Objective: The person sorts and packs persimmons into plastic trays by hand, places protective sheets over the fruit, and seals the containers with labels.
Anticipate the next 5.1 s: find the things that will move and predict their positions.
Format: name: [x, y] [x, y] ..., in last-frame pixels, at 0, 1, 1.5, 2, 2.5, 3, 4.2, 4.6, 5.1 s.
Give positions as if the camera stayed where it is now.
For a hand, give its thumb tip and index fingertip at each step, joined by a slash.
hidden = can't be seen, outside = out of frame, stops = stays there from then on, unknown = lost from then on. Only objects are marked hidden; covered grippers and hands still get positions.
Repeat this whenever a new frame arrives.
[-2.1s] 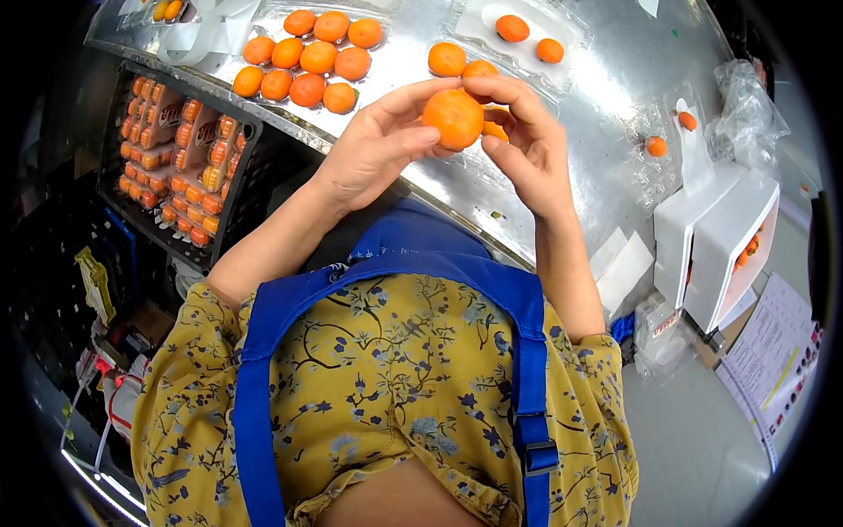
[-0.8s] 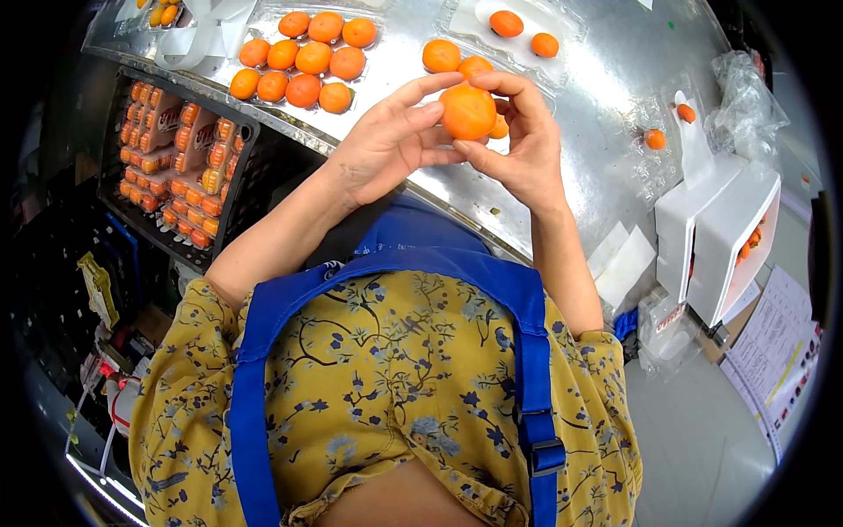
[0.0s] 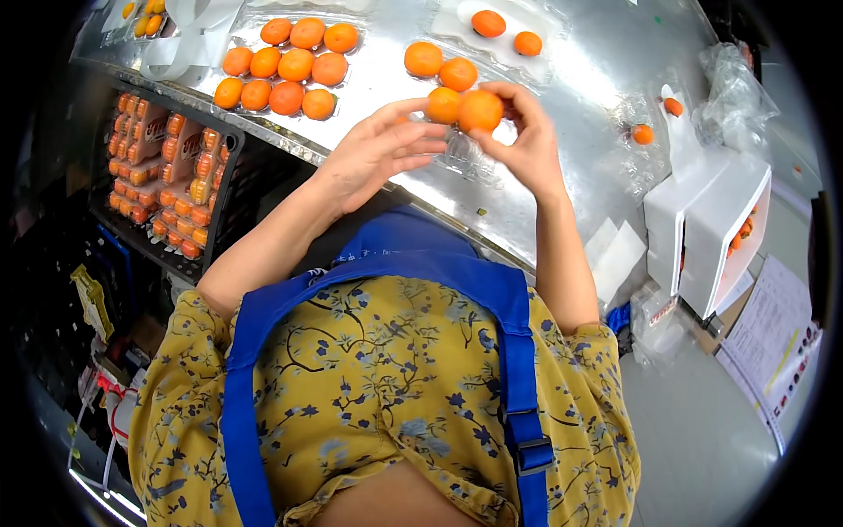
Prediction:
small red-orange persimmon: hidden [400, 131] [400, 131] [400, 131] [400, 131] [392, 145] [359, 131] [370, 127] [378, 122]
left hand: [420, 125]/[433, 106] [357, 111]/[364, 95] [310, 163]/[306, 130] [264, 218]/[264, 189] [276, 216]/[275, 188] [290, 213]/[287, 186] [354, 174]/[337, 107] [356, 170]/[343, 104] [372, 171]/[354, 98]
right hand: [477, 130]/[485, 92] [484, 97]/[501, 79] [413, 150]/[396, 124] [416, 148]/[392, 120] [406, 150]/[395, 125] [395, 158]/[383, 136] [367, 130]/[346, 114] [382, 128]/[356, 105] [388, 133]/[378, 102]

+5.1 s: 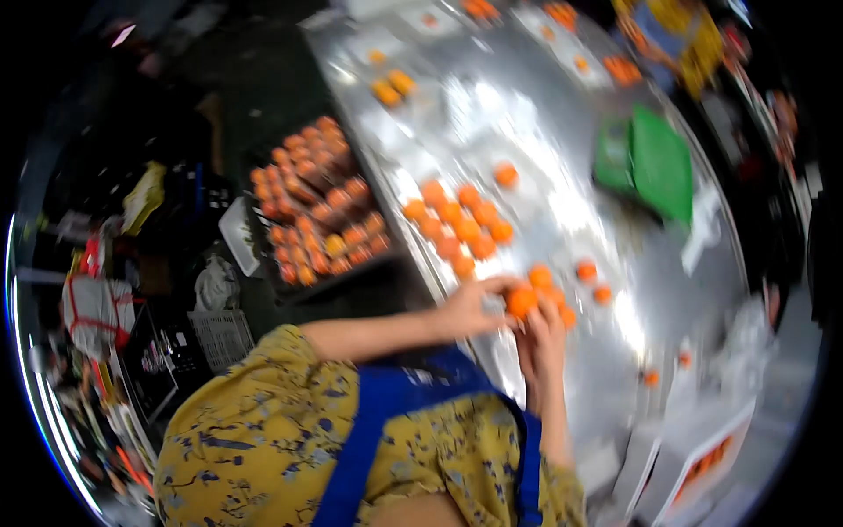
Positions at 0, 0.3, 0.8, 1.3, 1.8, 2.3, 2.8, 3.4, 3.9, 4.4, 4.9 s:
small red-orange persimmon: [522, 302] [513, 296] [513, 311] [510, 312] [511, 314] [505, 308] [507, 313] stops
left hand: [514, 325]/[523, 284] [510, 315]/[522, 278] [503, 288]/[525, 306] [505, 289]/[525, 317] [505, 300]/[520, 313] [497, 291]/[518, 313] [503, 301]/[517, 312] stops
right hand: [532, 311]/[529, 292] [545, 316]/[541, 313] [518, 340]/[534, 297] [515, 337]/[525, 296] [514, 330]/[519, 301] [540, 312]/[529, 299] [550, 326]/[550, 312] [531, 343]/[529, 346] [546, 338]/[554, 330] [546, 337]/[551, 330] [541, 328]/[541, 331]

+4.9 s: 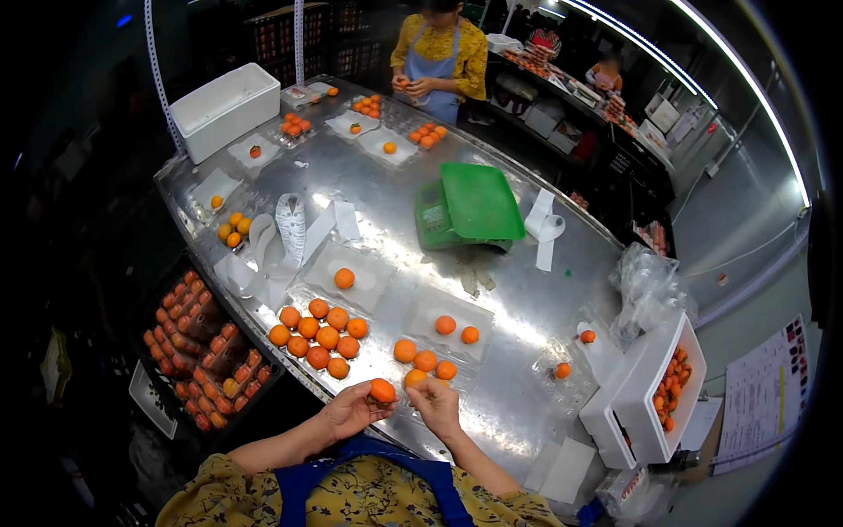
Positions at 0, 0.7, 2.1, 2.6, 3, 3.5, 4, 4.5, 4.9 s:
small red-orange persimmon: [382, 391] [386, 381] [393, 392] [392, 391] [409, 383] [401, 384] stops
left hand: [368, 384]/[387, 387] [367, 372]/[395, 374] [381, 386]/[397, 382] [376, 378]/[397, 384] [374, 373]/[388, 380] [385, 383]/[389, 366] [392, 390]/[397, 374] stops
right hand: [412, 390]/[414, 392] [396, 403]/[401, 365] [400, 402]/[388, 376] [404, 397]/[394, 374] [416, 396]/[405, 369] [402, 399]/[403, 368] [401, 404]/[396, 375] [422, 384]/[413, 361] [459, 363]/[454, 348]

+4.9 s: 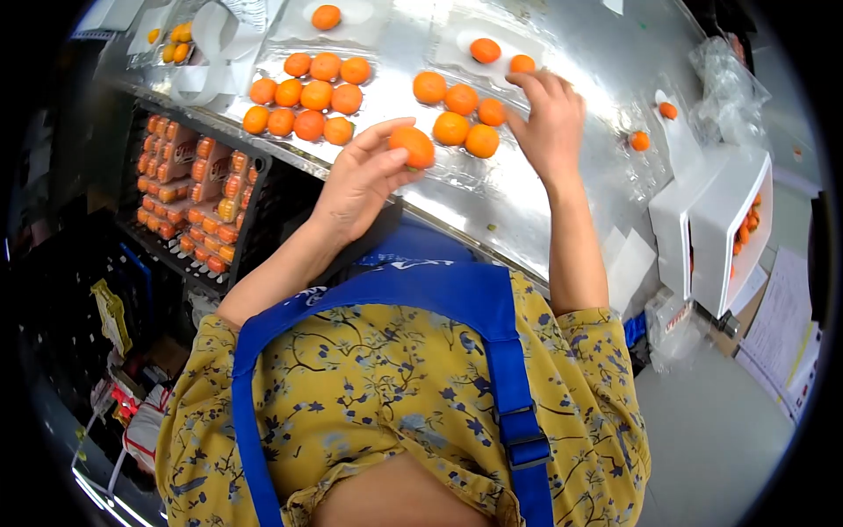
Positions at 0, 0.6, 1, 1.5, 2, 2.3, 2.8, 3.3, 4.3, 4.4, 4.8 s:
small red-orange persimmon: [411, 148] [418, 153] [421, 159] [420, 165] [420, 167] [424, 172] [409, 160] [413, 158] [419, 166] [422, 167] [509, 127]
left hand: [401, 151]/[412, 122] [413, 164]/[415, 126] [414, 166]/[420, 124] [409, 172]/[413, 125] [401, 162]/[414, 126] [403, 158]/[422, 132] [379, 152]/[409, 125] [389, 148]/[411, 129] [392, 154]/[418, 130] [393, 153]/[422, 131] [391, 144]/[413, 134]
right hand: [517, 103]/[505, 78] [425, 178]/[415, 129] [437, 180]/[421, 131] [432, 184]/[419, 135] [431, 188]/[416, 138] [432, 194]/[417, 144] [422, 176]/[408, 133] [433, 154]/[408, 137] [435, 175]/[412, 140] [434, 182]/[414, 143] [518, 137]/[505, 104]

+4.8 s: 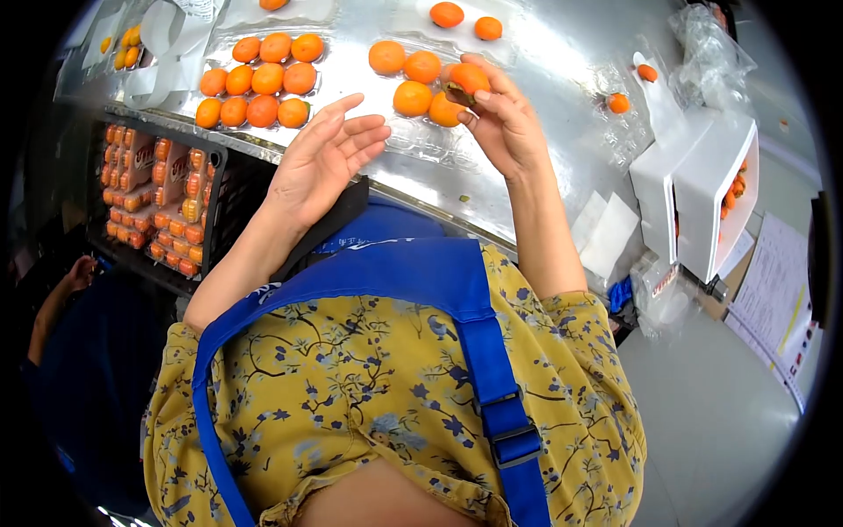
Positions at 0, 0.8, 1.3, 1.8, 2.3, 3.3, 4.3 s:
small red-orange persimmon: [468, 83] [459, 95] [461, 94] [519, 113] [552, 119] [611, 119] [602, 116]
left hand: [335, 113]/[362, 101] [349, 106]/[369, 92] [349, 106]/[369, 92] [350, 106]/[369, 92] [350, 104]/[371, 92] [354, 105]/[371, 93] [346, 105]/[365, 93]
right hand: [479, 93]/[463, 60] [465, 103]/[457, 69] [483, 100]/[461, 71] [512, 124]/[527, 99] [549, 129]/[563, 107] [604, 124]/[621, 118] [599, 112]/[616, 106]

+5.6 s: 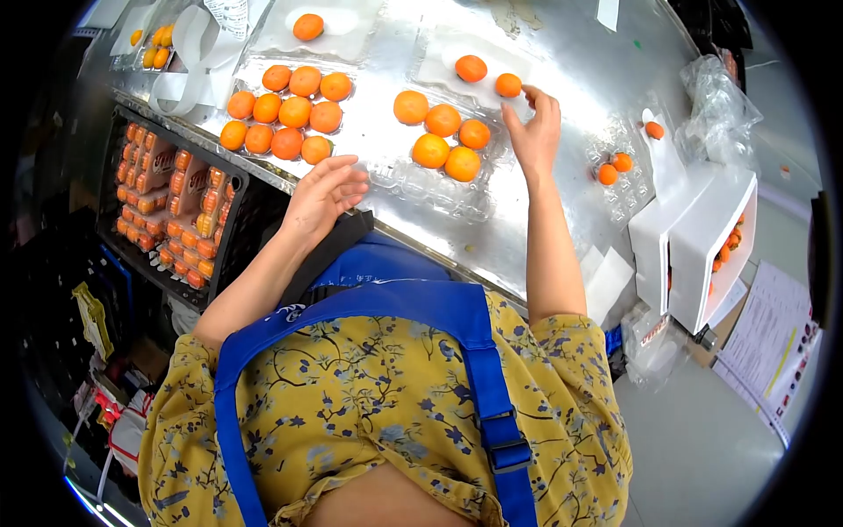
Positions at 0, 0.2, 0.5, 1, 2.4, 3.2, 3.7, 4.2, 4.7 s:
large yellow-orange persimmon: [462, 163] [462, 163] [462, 163] [462, 163] [573, 112] [591, 114] [597, 133] [571, 141] [570, 138]
clear plastic clamshell tray with persimmons: [437, 137] [437, 137] [437, 137] [438, 140] [550, 88] [558, 92] stops
left hand: [345, 168]/[355, 161] [337, 171]/[347, 164] [355, 206]/[352, 175] [371, 199]/[367, 170] [505, 113]/[492, 88] [492, 143]/[521, 123] [494, 145]/[524, 125] [497, 147]/[527, 126] [500, 149]/[523, 131]
right hand: [506, 108]/[524, 91] [499, 102]/[518, 84] [511, 175]/[520, 168] [496, 188]/[495, 194] [560, 134]/[585, 113] [582, 127]/[600, 106] [597, 149]/[599, 120] [557, 145]/[585, 140] [556, 142]/[585, 143]

